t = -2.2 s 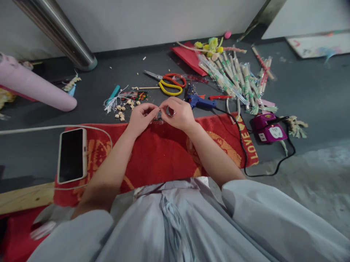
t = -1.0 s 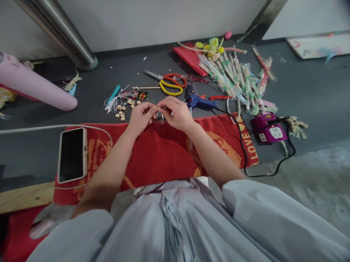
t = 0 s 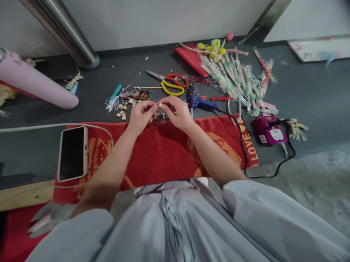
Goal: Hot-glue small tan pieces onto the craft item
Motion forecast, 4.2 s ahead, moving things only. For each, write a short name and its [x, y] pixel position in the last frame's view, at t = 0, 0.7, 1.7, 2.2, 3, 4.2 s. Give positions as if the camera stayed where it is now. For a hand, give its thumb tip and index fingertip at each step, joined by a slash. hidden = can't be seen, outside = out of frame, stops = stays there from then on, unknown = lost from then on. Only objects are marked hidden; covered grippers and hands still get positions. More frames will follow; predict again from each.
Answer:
right hand: [160, 105]/[158, 106] [161, 107]/[158, 108] [162, 109]/[158, 109] [159, 110]/[157, 109] [162, 108]/[158, 106] [166, 101]/[164, 104]

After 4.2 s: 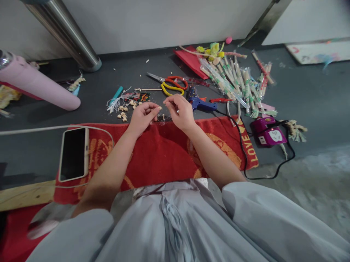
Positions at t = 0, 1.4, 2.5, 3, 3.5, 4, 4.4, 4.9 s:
right hand: [166, 102]/[164, 106] [160, 110]/[158, 107] [161, 108]/[160, 109] [160, 109]/[159, 108] [161, 110]/[162, 111] [164, 109]/[157, 108] [164, 110]/[161, 112] [165, 113]/[163, 115]

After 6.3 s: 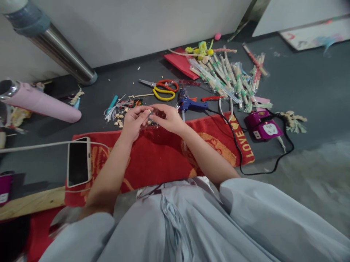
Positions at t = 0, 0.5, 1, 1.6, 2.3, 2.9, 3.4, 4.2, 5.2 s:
small tan craft piece: [150, 112] [144, 115] [145, 119] [148, 122] stops
left hand: [151, 112]/[152, 110] [146, 114]/[144, 114] [146, 121]/[141, 115] [149, 123]/[144, 117] [149, 123]/[144, 116] [150, 123]/[148, 123] [150, 123]/[148, 122] [146, 128]/[148, 123] [148, 124]/[147, 122]
right hand: [149, 116]/[147, 111] [157, 105]/[156, 108] [151, 120]/[144, 118] [148, 122]/[147, 122] [147, 124]/[146, 122] [149, 123]/[146, 123] [148, 123]/[147, 121] [148, 126]/[149, 125] [189, 107]/[191, 101]

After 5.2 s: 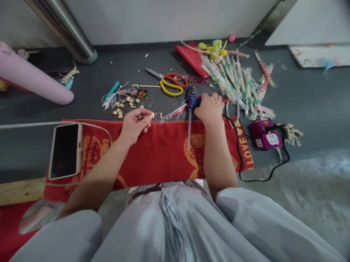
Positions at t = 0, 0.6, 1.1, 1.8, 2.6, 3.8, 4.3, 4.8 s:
blue hot glue gun: [193, 101] [192, 97] [198, 88] [182, 97] [177, 106] [189, 94] [191, 84] [177, 89]
small tan craft piece: [153, 115] [160, 126] [161, 126] [158, 123] [158, 123] [159, 122] [155, 116] [146, 110]
left hand: [152, 117]/[151, 115] [163, 128]/[159, 128] [162, 129]/[159, 129] [159, 123]/[158, 124] [159, 124]/[157, 125] [161, 124]/[158, 125] [156, 117]/[157, 117] [142, 107]/[142, 109]
right hand: [195, 106]/[198, 99] [197, 106]/[198, 96] [200, 100]/[202, 88] [185, 107]/[183, 97] [183, 113]/[179, 104] [191, 103]/[191, 93] [184, 93]/[187, 98] [175, 97]/[178, 110]

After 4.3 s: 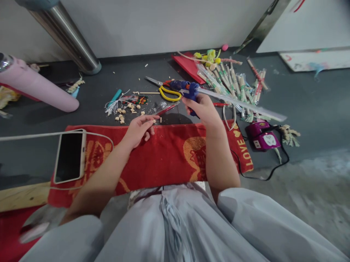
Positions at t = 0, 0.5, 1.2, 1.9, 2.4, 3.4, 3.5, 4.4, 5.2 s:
blue hot glue gun: [187, 90] [175, 95] [170, 102] stops
small tan craft piece: [155, 121] [147, 115] [141, 112] stops
left hand: [156, 122]/[157, 121] [142, 112]/[143, 115] [141, 109]/[142, 116] [142, 112]/[142, 116] stops
right hand: [181, 99]/[185, 103] [173, 103]/[176, 114] [168, 109]/[175, 121] stops

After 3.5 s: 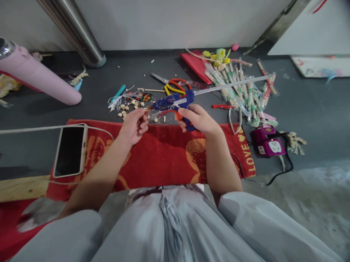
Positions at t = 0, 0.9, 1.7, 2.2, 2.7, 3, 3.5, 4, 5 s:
blue hot glue gun: [177, 100] [178, 100] [179, 100] [198, 85] [192, 109] [193, 109] hidden hidden hidden
small tan craft piece: [145, 109] [146, 109] [146, 109] [147, 110] [140, 106] [147, 110] [159, 120] [154, 119] [155, 119]
left hand: [148, 110]/[144, 114] [149, 110]/[144, 114] [148, 109]/[146, 113] [147, 110]/[148, 110] [139, 107]/[141, 107] [146, 111]/[148, 112] [158, 121]/[158, 122] [155, 118]/[154, 122] [156, 119]/[154, 123]
right hand: [175, 108]/[180, 120] [176, 108]/[182, 121] [176, 107]/[181, 119] [189, 96]/[187, 100] [203, 115]/[201, 106] [204, 116]/[204, 106] [184, 103]/[180, 101] [127, 102]/[128, 104] [123, 104]/[123, 103]

